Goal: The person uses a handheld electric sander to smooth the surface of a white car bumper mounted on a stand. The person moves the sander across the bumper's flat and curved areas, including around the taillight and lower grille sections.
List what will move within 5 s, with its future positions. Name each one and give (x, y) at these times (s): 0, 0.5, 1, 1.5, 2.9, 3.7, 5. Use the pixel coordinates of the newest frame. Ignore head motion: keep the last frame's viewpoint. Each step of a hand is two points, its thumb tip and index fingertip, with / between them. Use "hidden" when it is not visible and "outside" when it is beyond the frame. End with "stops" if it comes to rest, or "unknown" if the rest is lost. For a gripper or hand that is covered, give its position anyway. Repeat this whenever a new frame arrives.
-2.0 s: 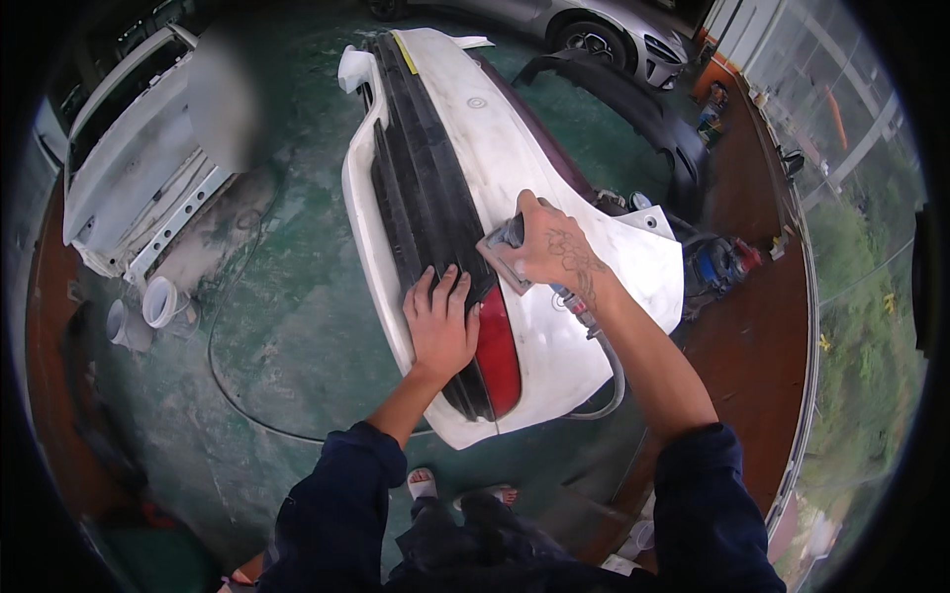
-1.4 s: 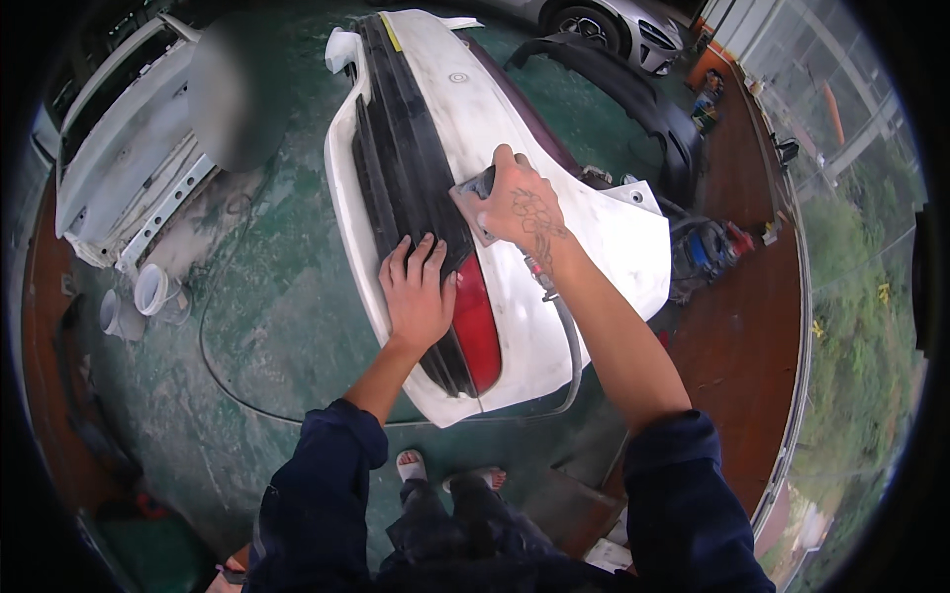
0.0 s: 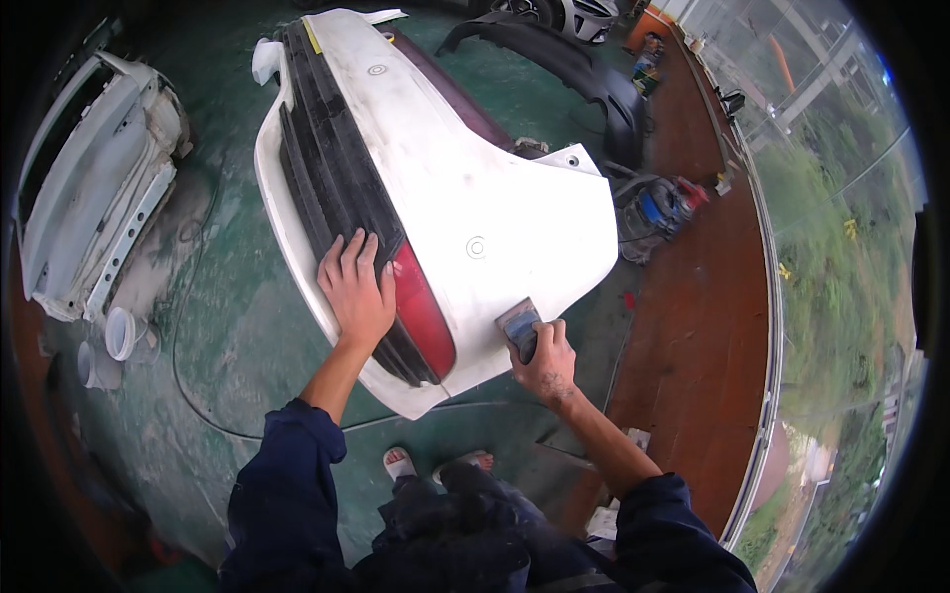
blue and black handheld sander: (521, 329) (487, 255) (464, 340) (471, 368) (486, 366) (497, 371) (494, 487)
left hand: (385, 269)/(372, 237) (379, 270)/(367, 238) (380, 268)/(367, 236) (380, 266)/(367, 234) (346, 257)/(322, 225) (338, 243)/(309, 209) (430, 396)/(423, 389)
right hand: (511, 343)/(534, 320) (476, 278)/(504, 255) (455, 364)/(476, 341) (459, 383)/(481, 365) (473, 365)/(497, 371) (491, 364)/(503, 380) (514, 487)/(506, 470)

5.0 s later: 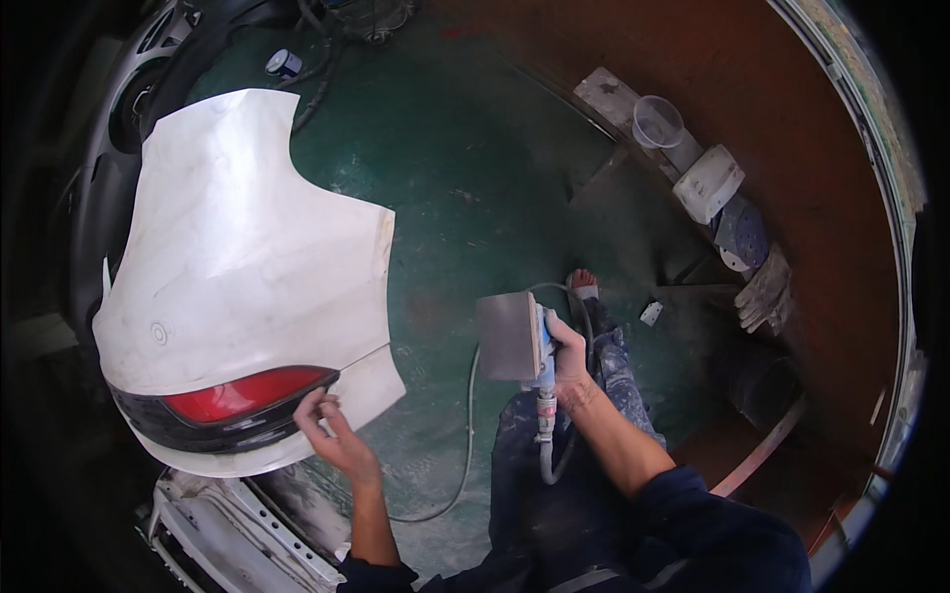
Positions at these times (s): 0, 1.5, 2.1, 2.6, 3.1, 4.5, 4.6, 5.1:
blue and black handheld sander: (530, 342) (707, 307) (448, 425) (431, 424) (627, 455) (595, 464) (599, 467) (411, 371)
rectangular sanding pad: hidden hidden hidden (680, 304) (597, 454) (572, 422) (577, 432) (378, 382)
left hand: (324, 406)/(328, 400) (696, 347)/(695, 382) (494, 446)/(523, 454) (497, 463)/(497, 460) (610, 502)/(552, 513) (587, 503)/(537, 518) (587, 505)/(535, 516) (482, 439)/(473, 437)
right hand: (547, 313)/(517, 311) (748, 342)/(735, 330) (644, 370)/(629, 368) (700, 305)/(696, 288) (624, 411)/(652, 418) (515, 485)/(515, 367) (505, 550)/(458, 440) (397, 407)/(403, 333)

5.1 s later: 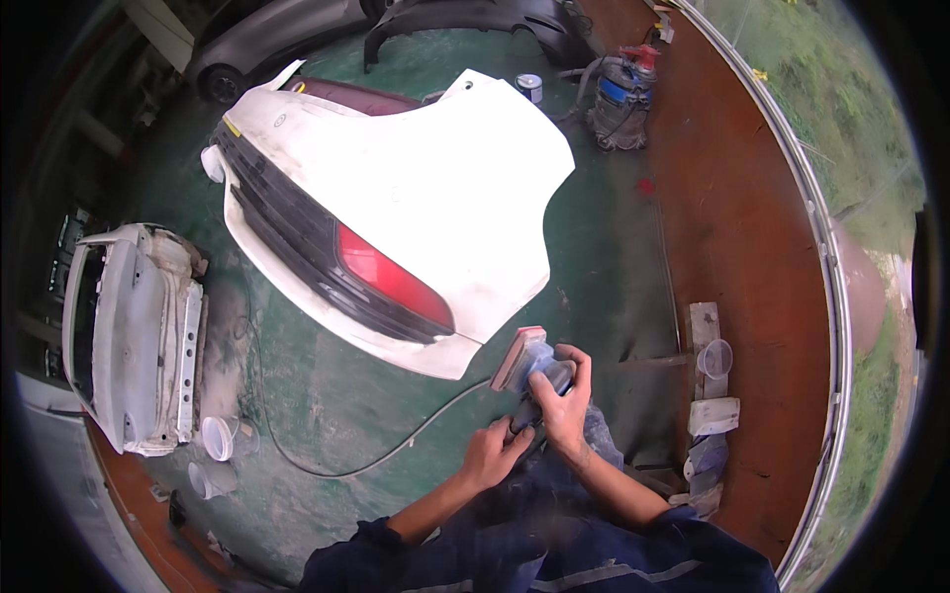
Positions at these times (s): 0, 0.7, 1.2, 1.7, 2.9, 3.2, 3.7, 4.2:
blue and black handheld sander: (537, 368) (483, 317) (488, 330) (499, 320) (511, 316) (515, 307) (508, 324) (515, 306)
rectangular sanding pad: (512, 357) (471, 303) (474, 318) (483, 311) (496, 308) (500, 300) (494, 316) (502, 298)
left hand: (531, 433)/(514, 431) (377, 392)/(387, 381) (371, 388)/(382, 375) (367, 387)/(377, 374) (369, 383)/(383, 370) (384, 373)/(395, 361) (388, 380)/(400, 376) (386, 382)/(399, 381)
right hand: (529, 377)/(558, 347) (477, 323)/(507, 311) (478, 333)/(505, 327) (490, 322)/(514, 322) (506, 314)/(523, 321) (512, 302)/(529, 309) (507, 316)/(522, 325) (520, 293)/(532, 311)

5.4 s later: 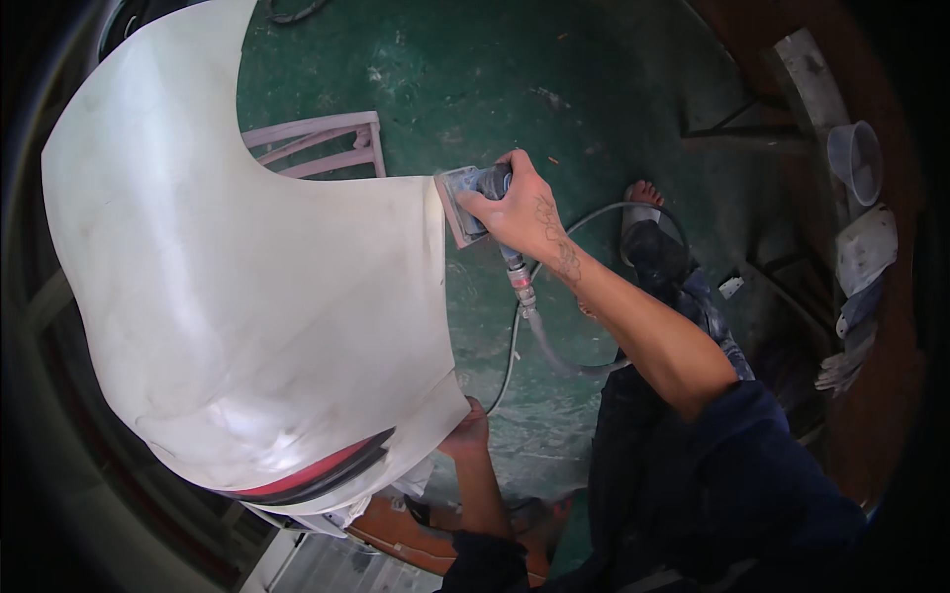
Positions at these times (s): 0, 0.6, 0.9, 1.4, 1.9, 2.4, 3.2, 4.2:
blue and black handheld sander: (477, 199) (490, 226) (487, 227) (477, 258) (447, 258) (448, 250) (480, 117) (489, 253)
rectangular sanding pad: (448, 209) (453, 218) (450, 220) (441, 249) (403, 263) (403, 257) (438, 116) (454, 255)
left hand: (420, 412)/(429, 395) (437, 249)/(458, 209) (438, 227)/(452, 189) (436, 233)/(452, 200) (431, 240)/(453, 210) (438, 233)/(457, 201) (447, 232)/(457, 196) (460, 228)/(460, 203)
right hand: (464, 203)/(499, 174) (504, 263)/(497, 207) (505, 263)/(496, 208) (489, 289)/(487, 230) (437, 270)/(477, 231) (440, 242)/(485, 217) (476, 107)/(511, 108) (484, 273)/(516, 222)

